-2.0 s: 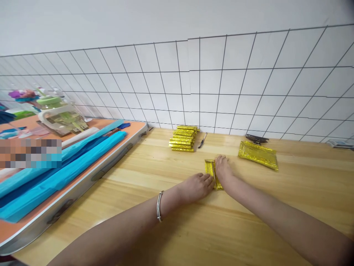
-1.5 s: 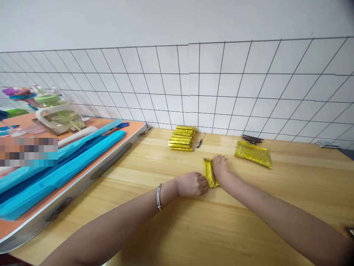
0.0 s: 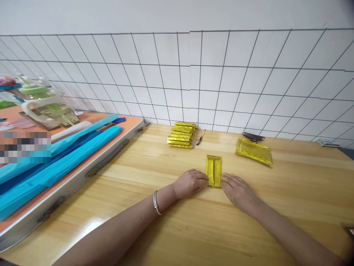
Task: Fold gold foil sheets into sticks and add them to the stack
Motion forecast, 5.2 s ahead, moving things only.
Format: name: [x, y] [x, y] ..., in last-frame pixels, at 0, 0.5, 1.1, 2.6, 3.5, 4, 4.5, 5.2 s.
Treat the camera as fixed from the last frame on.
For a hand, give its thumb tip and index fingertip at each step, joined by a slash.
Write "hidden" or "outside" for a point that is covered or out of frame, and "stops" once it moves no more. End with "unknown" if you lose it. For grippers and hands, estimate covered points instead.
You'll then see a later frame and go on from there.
left hand: [206, 186]/[209, 186] [206, 186]/[209, 185] [205, 179]/[205, 182] [206, 179]/[204, 179] [210, 192]/[213, 190] [202, 194]/[213, 189] [216, 203]/[219, 193] [211, 198]/[214, 193]
right hand: [228, 188]/[220, 186] [228, 188]/[220, 186] [225, 183]/[224, 186] [225, 184]/[225, 184] [219, 195]/[215, 182] [222, 201]/[217, 184] [223, 195]/[217, 181] [223, 196]/[216, 184]

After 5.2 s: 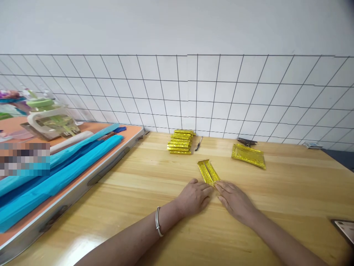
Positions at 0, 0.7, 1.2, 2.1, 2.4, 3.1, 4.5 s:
left hand: [210, 198]/[213, 194] [203, 192]/[211, 186] [200, 175]/[205, 162] [201, 182]/[203, 166] [196, 180]/[200, 169] [196, 177]/[200, 175] [196, 175]/[197, 180]
right hand: [222, 197]/[215, 185] [226, 192]/[217, 185] [226, 184]/[219, 181] [221, 185]/[219, 177] [224, 184]/[219, 178] [223, 184]/[220, 177] [223, 179]/[222, 184]

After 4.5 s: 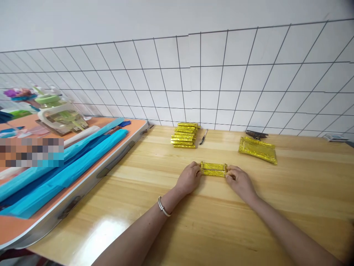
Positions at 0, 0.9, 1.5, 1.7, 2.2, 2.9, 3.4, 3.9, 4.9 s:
left hand: [201, 171]/[201, 176] [201, 171]/[200, 172] [201, 172]/[200, 172] [201, 172]/[200, 172] [202, 173]/[199, 170] [202, 174]/[209, 174] [206, 177]/[213, 175] [207, 181]/[213, 176] unknown
right hand: [229, 175]/[228, 180] [228, 174]/[230, 177] [228, 176]/[231, 177] [228, 176]/[230, 176] [228, 176]/[231, 176] [228, 175]/[230, 174] [228, 175]/[229, 174] [224, 180]/[215, 176] [228, 179]/[224, 174]

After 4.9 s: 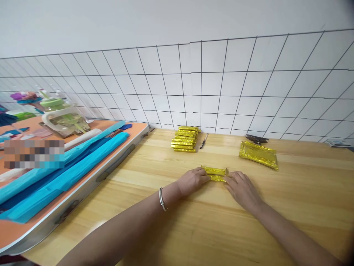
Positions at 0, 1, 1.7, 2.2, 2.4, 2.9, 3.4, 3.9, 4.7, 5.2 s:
gold foil sheet: [215, 174] [213, 174] [213, 174] [214, 177] [214, 177] [214, 174] [214, 174] [215, 175] [227, 166] [223, 172]
right hand: [228, 184]/[224, 179] [229, 182]/[226, 182] [230, 181]/[226, 178] [231, 184]/[225, 183] [231, 183]/[226, 183] [228, 173]/[227, 175] [228, 173]/[227, 173] [228, 174]/[227, 175] [250, 168]/[245, 163] [246, 176]/[240, 169]

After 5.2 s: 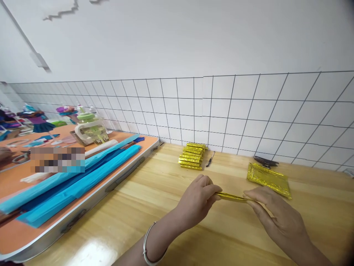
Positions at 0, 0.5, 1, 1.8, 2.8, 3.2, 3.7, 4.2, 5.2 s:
gold foil sheet: [230, 197] [235, 207] [234, 208] [233, 189] [228, 190] [226, 193] [225, 192] [225, 203] [226, 205]
left hand: [220, 196]/[222, 192] [230, 212]/[222, 216] [230, 213]/[222, 217] [215, 187]/[214, 188] [213, 187]/[208, 189] [210, 185]/[206, 188] [209, 184]/[207, 188] [218, 196]/[217, 200] [217, 191]/[227, 188]
right hand: [254, 203]/[247, 195] [242, 208]/[239, 196] [243, 207]/[237, 209] [256, 196]/[251, 192] [248, 197]/[245, 195] [247, 200]/[243, 201] [245, 200]/[241, 200] [232, 206]/[230, 209] [230, 207]/[230, 215]

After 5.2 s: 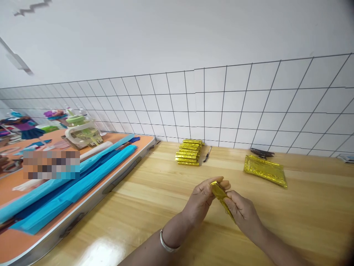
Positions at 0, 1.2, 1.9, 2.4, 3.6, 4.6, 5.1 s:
gold foil sheet: [222, 198] [220, 196] [220, 191] [220, 186] [215, 187] [214, 183] [213, 183]
left hand: [212, 185]/[222, 181] [215, 184]/[212, 190] [218, 191]/[213, 191] [215, 186]/[212, 186] [207, 179]/[206, 181] [214, 185]/[215, 186] [207, 179]/[206, 180]
right hand: [226, 199]/[227, 207] [220, 203]/[224, 209] [224, 200]/[227, 206] [229, 190]/[229, 193] [223, 195]/[224, 200] stops

